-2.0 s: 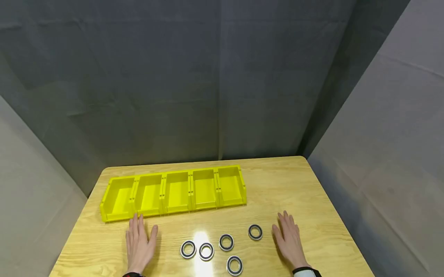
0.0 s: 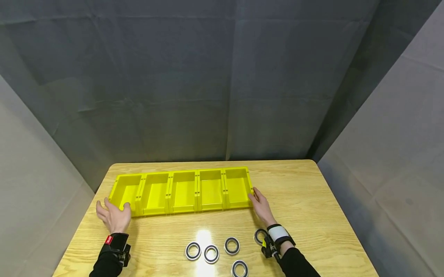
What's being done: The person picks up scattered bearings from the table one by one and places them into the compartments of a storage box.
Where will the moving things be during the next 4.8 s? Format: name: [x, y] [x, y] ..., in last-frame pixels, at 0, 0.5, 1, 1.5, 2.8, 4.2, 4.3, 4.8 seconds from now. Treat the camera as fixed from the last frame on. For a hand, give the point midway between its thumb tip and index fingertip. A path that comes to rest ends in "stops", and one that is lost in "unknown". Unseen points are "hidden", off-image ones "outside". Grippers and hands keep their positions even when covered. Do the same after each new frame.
steel bearing with black seal: [262, 237] [262, 237] [262, 237] [262, 237] [262, 237] [262, 237] [262, 237] [231, 230]
left hand: [119, 201] [116, 203] [114, 204] [114, 205] [152, 193] [154, 190] stops

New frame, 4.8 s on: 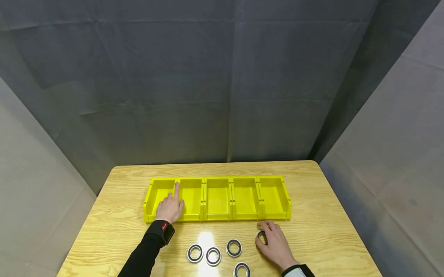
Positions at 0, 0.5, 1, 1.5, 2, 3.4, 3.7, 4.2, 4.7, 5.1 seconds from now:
steel bearing with black seal: [264, 238] [263, 238] [262, 239] [260, 239] [262, 238] [274, 207] [272, 203] [270, 197] [267, 199] [268, 200]
right hand: [258, 229] [257, 232] [257, 237] [258, 239] [260, 237] [270, 203] [267, 199] [266, 194] [263, 196] [263, 196]

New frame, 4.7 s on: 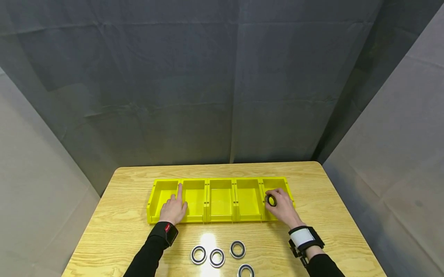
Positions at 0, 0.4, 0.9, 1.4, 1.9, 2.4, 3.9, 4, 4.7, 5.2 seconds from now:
right hand: [267, 197] [267, 198] [269, 198] [269, 198] [271, 199] [271, 198] [268, 198] [269, 199] [267, 188] [262, 183]

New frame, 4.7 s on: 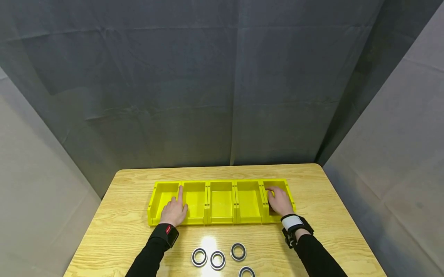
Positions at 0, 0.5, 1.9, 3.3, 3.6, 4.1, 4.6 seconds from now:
left hand: [186, 195] [186, 194] [187, 195] [234, 249] [234, 254] [233, 256] [236, 262]

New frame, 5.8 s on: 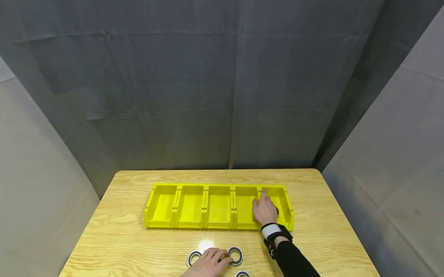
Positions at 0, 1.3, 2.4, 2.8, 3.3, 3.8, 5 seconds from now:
left hand: [233, 267] [233, 261] [232, 262] [232, 262] [233, 262] [233, 261] [236, 255]

